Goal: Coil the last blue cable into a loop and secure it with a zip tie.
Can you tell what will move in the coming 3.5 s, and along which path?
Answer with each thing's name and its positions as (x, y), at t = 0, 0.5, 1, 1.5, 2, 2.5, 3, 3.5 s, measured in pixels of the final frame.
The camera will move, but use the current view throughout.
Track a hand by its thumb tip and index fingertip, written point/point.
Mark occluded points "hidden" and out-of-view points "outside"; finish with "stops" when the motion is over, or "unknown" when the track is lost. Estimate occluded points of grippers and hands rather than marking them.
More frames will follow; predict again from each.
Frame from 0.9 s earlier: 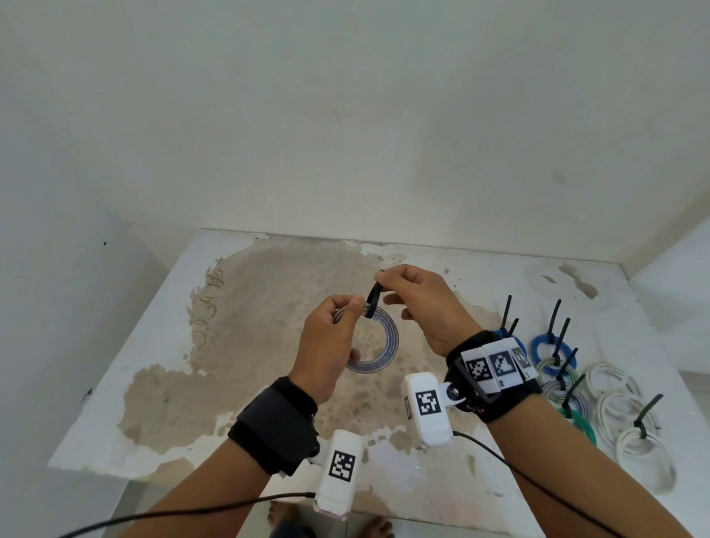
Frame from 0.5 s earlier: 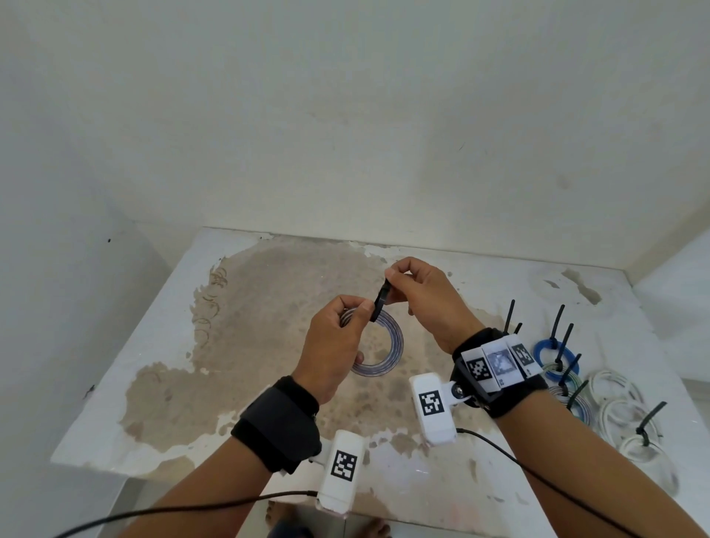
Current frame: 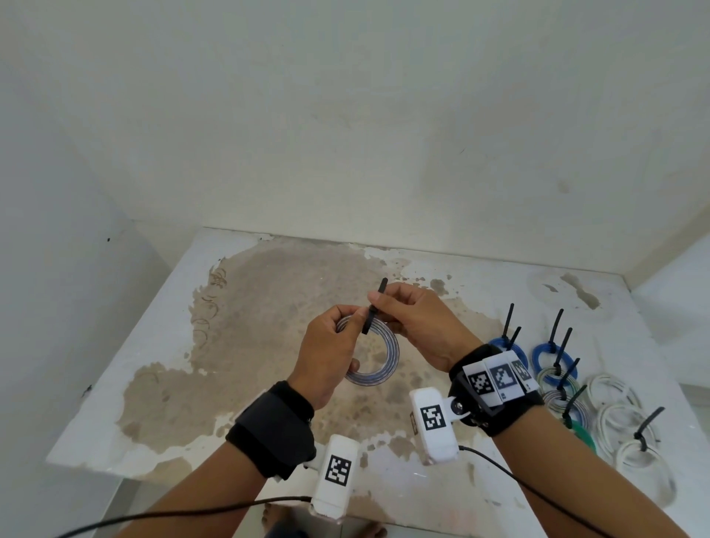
coiled blue cable: (369, 352) (383, 348) (379, 349) (374, 348) (371, 339) (369, 331) (377, 330) (330, 322)
black zip tie: (375, 305) (397, 297) (397, 290) (398, 279) (393, 274) (381, 265) (385, 287) (330, 283)
left hand: (364, 309)/(370, 317) (378, 306)/(384, 314) (376, 304)/(381, 311) (387, 299)/(387, 307) (383, 297)/(384, 299) (375, 286)/(377, 289) (359, 316)/(370, 318) (312, 313)/(323, 314)
right hand: (372, 290)/(374, 300) (400, 273)/(397, 290) (388, 289)/(387, 293) (387, 281)/(386, 290) (387, 267)/(391, 287) (384, 298)/(379, 307) (395, 320)/(385, 320) (367, 330)/(343, 324)

